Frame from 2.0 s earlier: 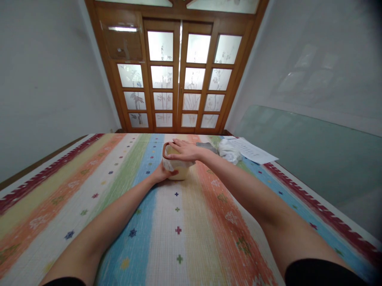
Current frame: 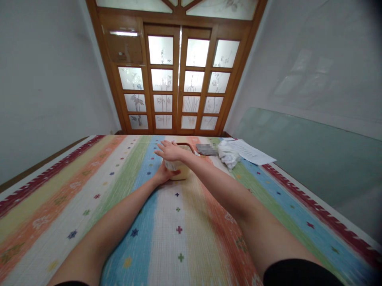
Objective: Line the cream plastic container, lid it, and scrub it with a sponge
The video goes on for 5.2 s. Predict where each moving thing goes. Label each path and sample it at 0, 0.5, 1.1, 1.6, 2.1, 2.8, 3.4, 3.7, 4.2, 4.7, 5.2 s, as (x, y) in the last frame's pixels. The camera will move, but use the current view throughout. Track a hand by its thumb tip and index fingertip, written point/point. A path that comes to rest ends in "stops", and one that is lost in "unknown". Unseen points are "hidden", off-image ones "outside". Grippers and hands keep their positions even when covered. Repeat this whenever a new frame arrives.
cream plastic container with liner: (178, 169) (178, 168) (179, 167) (178, 167) (178, 166) (178, 166) (178, 166) (178, 166) (178, 166) (176, 163) (201, 158)
brown ring lid: (180, 151) (179, 150) (179, 150) (179, 151) (178, 151) (179, 151) (179, 151) (179, 151) (179, 151) (176, 149) (203, 145)
left hand: (180, 171)/(171, 153) (181, 171)/(173, 153) (181, 171)/(173, 153) (182, 171)/(172, 151) (181, 171)/(174, 153) (181, 172)/(176, 157) (180, 172)/(177, 158) (181, 172)/(177, 158) (181, 171)/(177, 157) (176, 169)/(173, 158) (176, 176)/(177, 170)
right hand: (154, 152)/(157, 147) (156, 156)/(161, 142) (168, 154)/(172, 144) (173, 154)/(178, 143) (178, 153)/(180, 140) (187, 151)/(182, 150) (188, 151)/(185, 153) (188, 151)/(187, 155) (187, 153)/(187, 155) (180, 164)/(180, 154) (204, 161)/(205, 154)

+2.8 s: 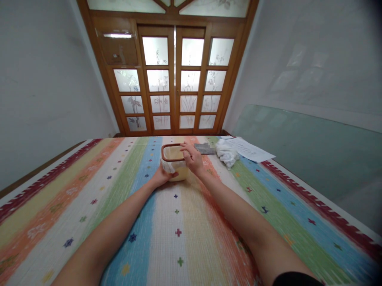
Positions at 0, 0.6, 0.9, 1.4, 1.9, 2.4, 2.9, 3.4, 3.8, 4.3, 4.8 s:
cream plastic container with liner: (175, 168) (175, 167) (176, 167) (175, 167) (173, 164) (199, 158) (211, 155) (212, 151) stops
brown ring lid: (175, 153) (175, 152) (174, 152) (175, 152) (173, 150) (200, 145) (213, 141) stops
left hand: (179, 173)/(174, 157) (178, 173)/(174, 159) (178, 173)/(174, 159) (179, 173)/(174, 158) (174, 170)/(171, 159) (174, 178)/(175, 171) (174, 178)/(175, 170) (174, 178)/(175, 170) (174, 178)/(175, 171) (167, 171)/(167, 165) (168, 170)/(167, 163)
right hand: (184, 151)/(179, 151) (185, 151)/(182, 153) (185, 151)/(184, 156) (183, 154)/(184, 156) (177, 165)/(178, 155) (202, 160)/(203, 153) (221, 153)/(228, 148) (201, 164)/(202, 167) (200, 166)/(201, 168) (182, 173)/(182, 171) (173, 170)/(173, 164)

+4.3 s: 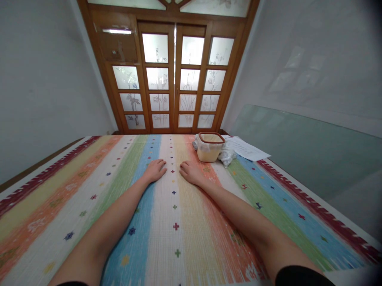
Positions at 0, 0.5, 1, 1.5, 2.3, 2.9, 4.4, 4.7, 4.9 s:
right hand: (181, 170)/(181, 168) (171, 167)/(172, 161) (170, 169)/(172, 160) (172, 168)/(172, 161) (174, 169)/(174, 162) (174, 170)/(174, 162) stops

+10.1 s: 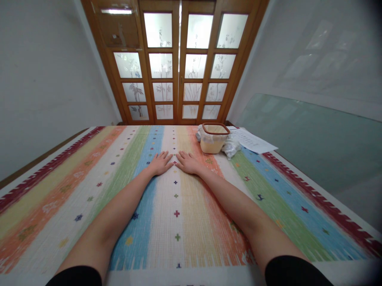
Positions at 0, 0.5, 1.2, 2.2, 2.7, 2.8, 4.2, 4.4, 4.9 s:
cream plastic container with liner: (213, 141) (213, 141) (212, 143) (180, 150) (180, 148) (179, 146) (178, 139) stops
brown ring lid: (215, 129) (215, 129) (215, 129) (181, 137) (181, 136) (180, 134) (178, 130) stops
grey sponge cloth: (198, 136) (198, 136) (198, 136) (198, 136) (205, 136) (203, 138) (167, 159) stops
left hand: (173, 164)/(173, 156) (173, 161)/(172, 156) (172, 158)/(174, 158) (177, 162)/(173, 149) (182, 161)/(173, 148) (178, 158)/(166, 144) (164, 152)/(165, 151) (162, 148)/(162, 147) (166, 149)/(164, 152)
right hand: (175, 164)/(176, 155) (175, 164)/(176, 156) (211, 132)/(209, 133) (205, 139)/(202, 140) (199, 146)/(199, 145) (198, 145)/(198, 147) (173, 153)/(176, 156) (175, 151)/(177, 154) (175, 150)/(177, 154)

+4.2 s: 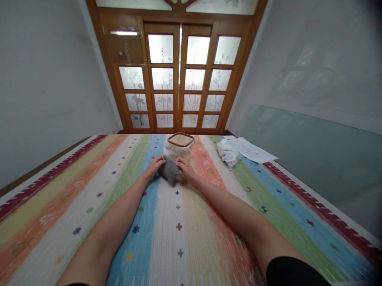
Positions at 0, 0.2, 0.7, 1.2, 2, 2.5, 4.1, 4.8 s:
grey sponge cloth: (170, 169) (169, 170) (170, 172) (167, 173) (167, 170) (161, 161) (127, 160) (127, 160)
left hand: (166, 161)/(166, 161) (164, 158)/(164, 157) (168, 159)/(165, 161) (165, 155)/(164, 161) (166, 157)/(166, 159) (160, 157)/(160, 155) unknown
right hand: (175, 163)/(178, 166) (177, 161)/(179, 164) (177, 160)/(178, 163) (171, 167)/(174, 169) (174, 164)/(175, 159) (174, 163)/(175, 167) (177, 151)/(179, 155) (187, 141)/(186, 145)

